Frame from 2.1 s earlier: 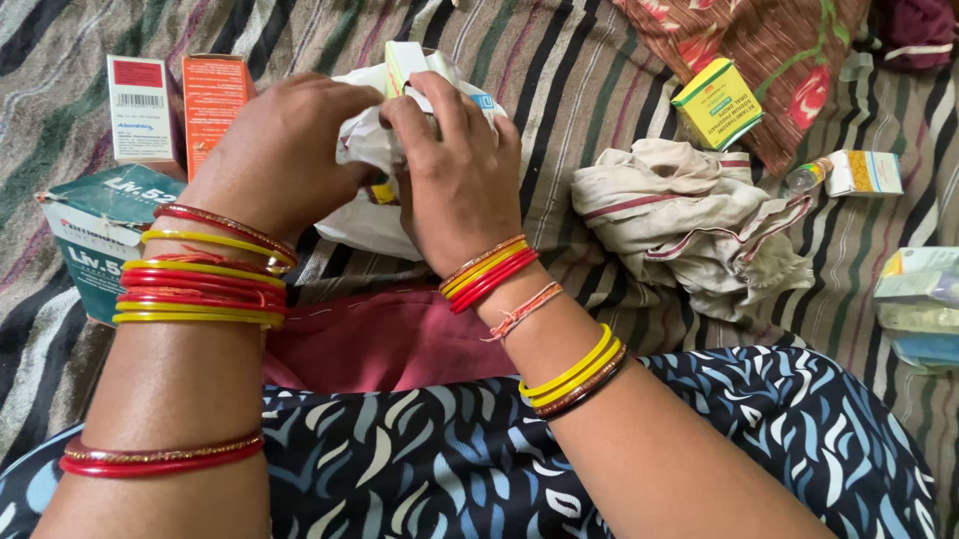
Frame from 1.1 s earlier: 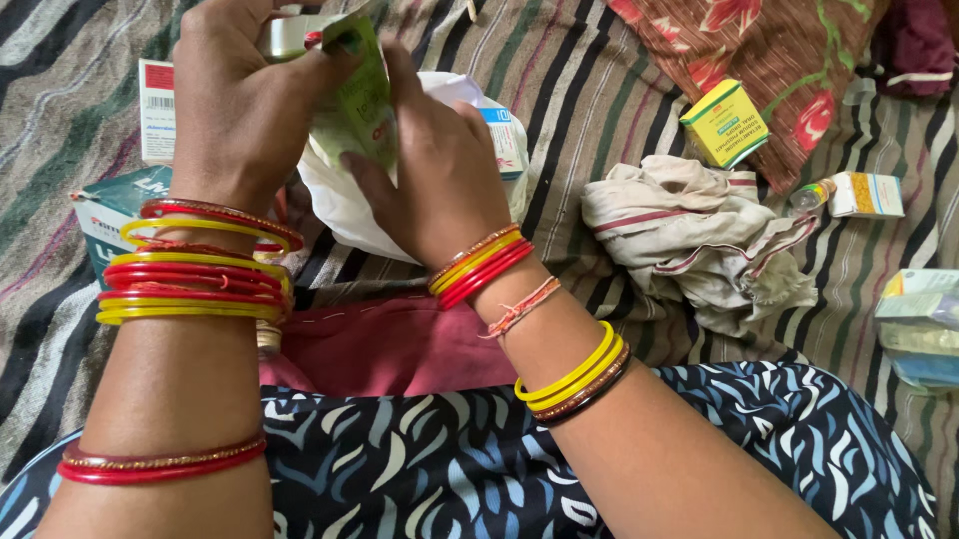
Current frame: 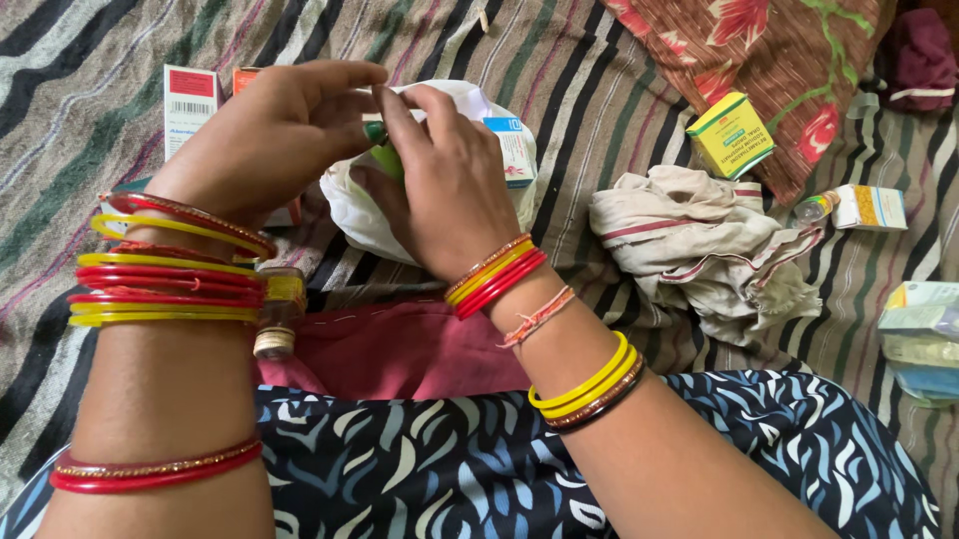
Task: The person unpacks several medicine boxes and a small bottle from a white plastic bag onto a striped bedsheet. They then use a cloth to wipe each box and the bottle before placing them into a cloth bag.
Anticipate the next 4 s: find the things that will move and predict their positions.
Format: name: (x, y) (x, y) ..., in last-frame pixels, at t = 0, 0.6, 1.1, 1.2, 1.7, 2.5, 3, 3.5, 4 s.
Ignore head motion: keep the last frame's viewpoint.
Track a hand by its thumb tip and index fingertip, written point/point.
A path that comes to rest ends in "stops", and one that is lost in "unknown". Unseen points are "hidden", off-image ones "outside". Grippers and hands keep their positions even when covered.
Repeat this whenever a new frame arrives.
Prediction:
light green medicine box: (385, 150) (398, 177) (396, 175) (398, 175) (397, 172) (407, 165) (386, 172) (408, 150) (344, 53)
left hand: (370, 135)/(384, 71) (377, 162)/(388, 139) (374, 154)/(389, 134) (371, 151)/(384, 136) (371, 172)/(387, 147) (381, 144)/(392, 154) (355, 159)/(357, 97) (374, 192)/(403, 118) outside
right hand: (359, 170)/(388, 84) (394, 182)/(401, 105) (390, 181)/(388, 142) (391, 180)/(391, 136) (373, 195)/(385, 147) (385, 180)/(410, 112) (377, 205)/(369, 123) (392, 184)/(417, 102) (371, 53)/outside

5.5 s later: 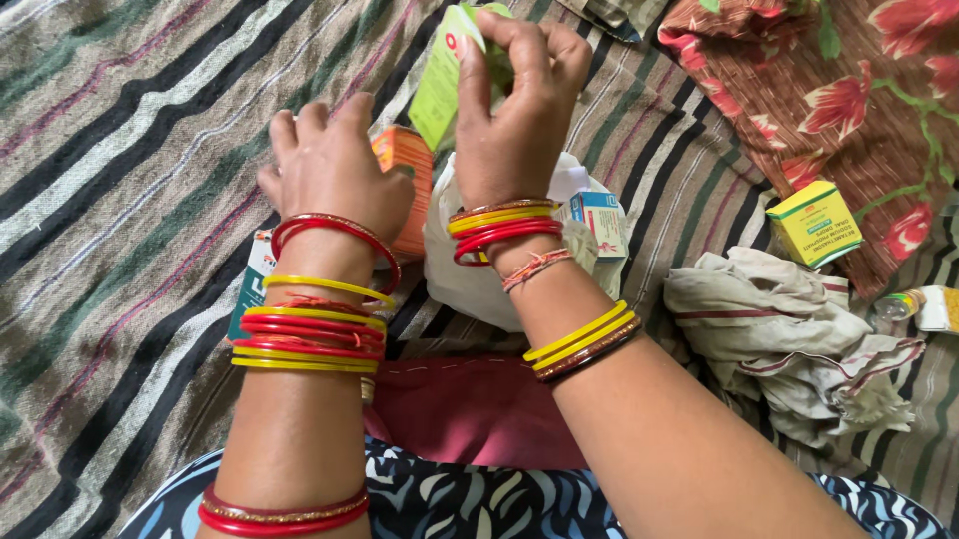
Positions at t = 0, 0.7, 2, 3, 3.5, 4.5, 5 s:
white plastic bag: (494, 269) (494, 269) (518, 262) (499, 262) stops
light green medicine box: (453, 75) (405, 118) (423, 140) stops
blue and white Abbott box: (598, 226) (598, 226) (599, 196) (557, 194) (569, 202) (435, 128) (338, 124)
bottle wrapped in a knotted plastic bag: hidden (567, 253) hidden (535, 250) (518, 249) hidden hidden
purple, white and red Azithral box: hidden (281, 142) (305, 174) (305, 174) (305, 174) hidden hidden
orange medicine box: (405, 183) hidden (358, 181) stops
left hand: (397, 182)/(361, 100) (398, 163)/(360, 102) (522, 200)/(550, 182) (483, 231)/(545, 169) (494, 210)/(556, 155) (422, 100)/(400, 56) (337, 103)/(278, 82)
right hand: (469, 45)/(486, 24) (389, 123)/(407, 102) (513, 258)/(539, 201) (544, 276)/(542, 214) (561, 250)/(578, 175) (467, 117)/(475, 68) (355, 181)/(389, 62)

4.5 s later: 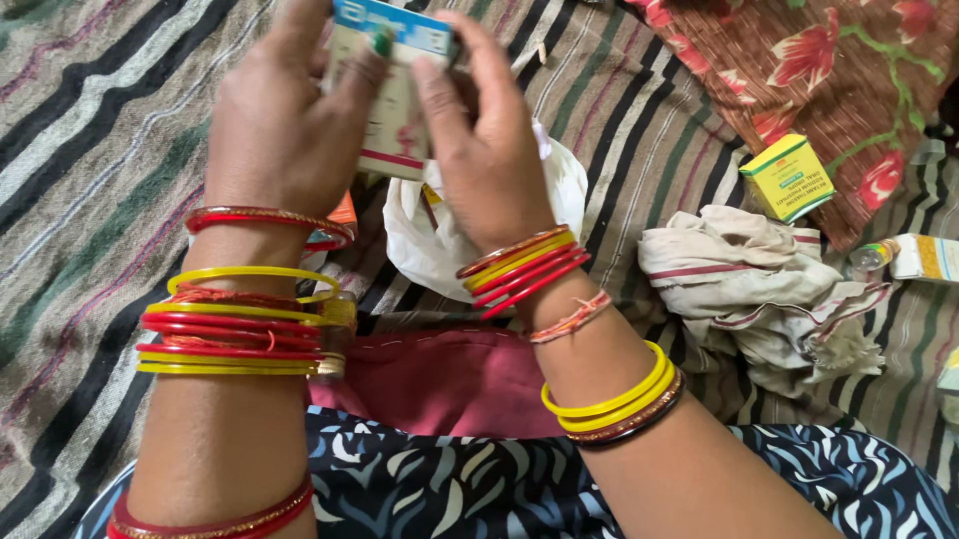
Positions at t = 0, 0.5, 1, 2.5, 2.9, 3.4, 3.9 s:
white plastic bag: (457, 240) (457, 240) (457, 240) (477, 237) (511, 212) stops
blue and white Abbott box: (387, 87) (287, 89) (277, 78) (261, 133) stops
bottle wrapped in a knotted plastic bag: hidden hidden hidden (503, 202) (487, 122) (447, 21) (344, 51)
left hand: (373, 58)/(348, 13) (288, 69)/(225, 50) (299, 72)/(207, 2) (432, 253)/(471, 185) (477, 192)/(446, 134) (448, 101)/(402, 45) (345, 110)/(278, 31)
right hand: (423, 75)/(431, 23) (314, 151)/(336, 18) (321, 181)/(327, 53) (480, 219)/(503, 170) (465, 122)/(519, 33) (447, 77)/(447, 34) (349, 104)/outside

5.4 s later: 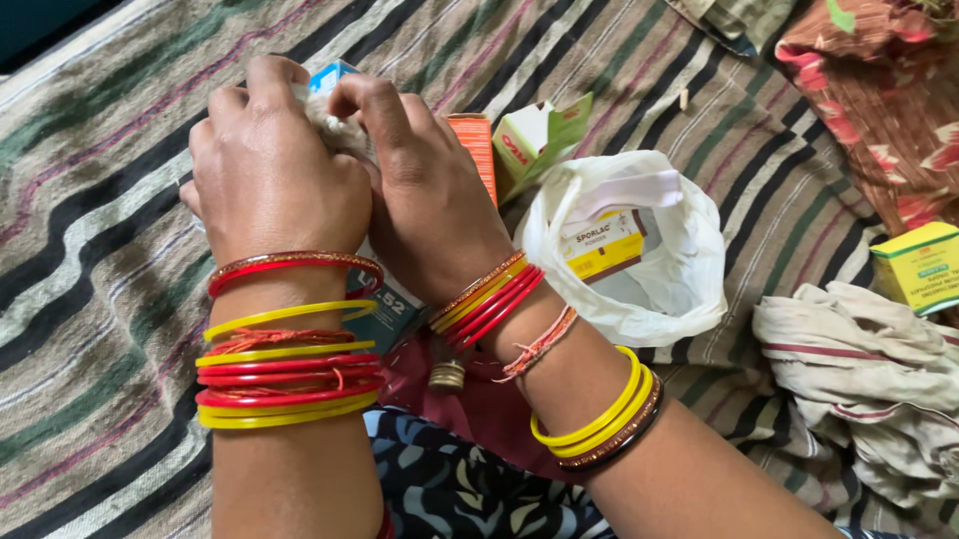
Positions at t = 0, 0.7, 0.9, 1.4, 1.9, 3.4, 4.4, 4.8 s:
white plastic bag: (629, 255) (629, 255) (629, 255) (629, 255) (629, 255) (611, 254) (608, 263) (630, 275)
bottle wrapped in a knotted plastic bag: (333, 123) (252, 349) stops
yellow Sporlac sachet: (602, 244) (602, 244) (602, 244) (602, 245) (601, 246) (607, 246) (607, 239) (670, 232)
left hand: (333, 150)/(292, 78) (365, 116)/(351, 6) (427, 112)/(433, 25) (526, 152)/(542, 72) (615, 164)/(648, 122) (595, 219)/(602, 173) (577, 238)/(630, 177) (630, 215)/(653, 147)
right hand: (344, 162)/(343, 106) (411, 179)/(390, 120) (471, 180)/(455, 131) (556, 212)/(600, 143) (588, 253)/(647, 160) (561, 272)/(585, 217) (617, 243)/(609, 232) (719, 196)/(700, 186)

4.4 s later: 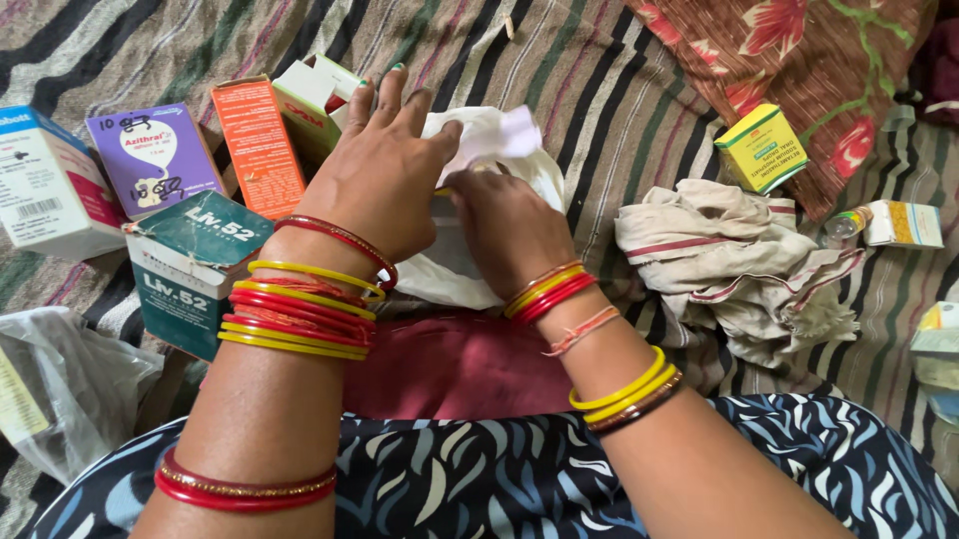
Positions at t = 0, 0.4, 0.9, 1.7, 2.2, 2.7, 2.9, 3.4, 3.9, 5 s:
white plastic bag: (465, 217) (477, 224) (474, 206) (462, 209) (462, 209) (437, 248) (444, 237) (482, 213) (482, 230) (485, 233)
yellow Sporlac sachet: (445, 192) (488, 172) (488, 150) (452, 26) (398, 86) (369, 102) (309, 117) (154, 155) stops
folded white paper: (498, 138) (498, 138) (498, 138) (498, 138) (498, 138) (498, 138) (498, 138) hidden hidden (515, 149)
small clear measuring cup: hidden hidden hidden (518, 262) hidden hidden hidden hidden hidden (506, 193)
left hand: (419, 197)/(454, 125) (453, 162)/(456, 89) (454, 118)/(419, 91) (422, 70)/(412, 42) (336, 65)/(338, 43) (288, 70)/(306, 57) (222, 88)/(241, 60) (373, 88)/(354, 20) (436, 228)/(455, 149) (464, 180)/(468, 89)
right hand: (456, 194)/(451, 185) (528, 127)/(513, 121) (537, 76)/(511, 79) (522, 107)/(503, 73) (452, 113)/(459, 80) (433, 127)/(434, 106) (449, 122)/(444, 143) (471, 275)/(463, 216) (497, 241)/(471, 220) (495, 170)/(485, 140)

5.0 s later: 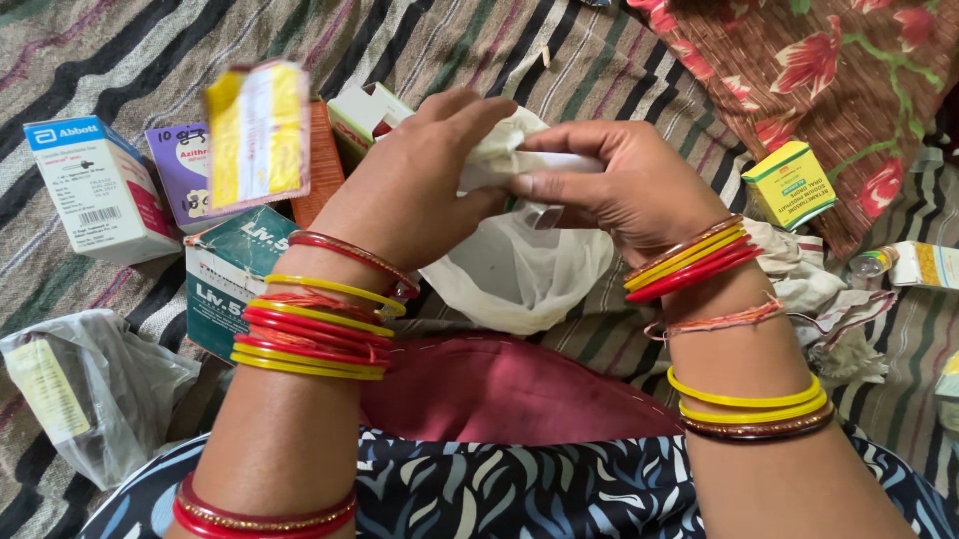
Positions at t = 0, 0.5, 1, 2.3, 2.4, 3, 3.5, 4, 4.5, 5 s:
white plastic bag: (512, 247) (507, 249) (499, 249) (435, 296) (439, 292) (441, 281) (468, 283) (503, 231) (526, 194) (518, 183)
folded white paper: (547, 165) (530, 82) (467, 71) (312, 133) (315, 129) (268, 138) stops
small clear measuring cup: (539, 210) (511, 167) (505, 161) (397, 160) (388, 162) (375, 180) (364, 194) stops
left hand: (497, 195)/(507, 105) (482, 149)/(484, 58) (466, 87)/(460, 96) (287, 90)/(237, 56) (290, 84)/(238, 55) (390, 97)/(385, 52) (464, 223)/(485, 156) (510, 195)/(535, 143) (539, 146)/(516, 191) (508, 144)/(543, 133)
right hand: (530, 186)/(520, 155) (518, 125)/(510, 91) (525, 114)/(506, 109) (412, 155)/(382, 144) (394, 163)/(377, 145) (421, 181)/(411, 113) (497, 280)/(524, 211) (593, 189)/(592, 169) (607, 183)/(618, 146) (579, 265)/(601, 197)

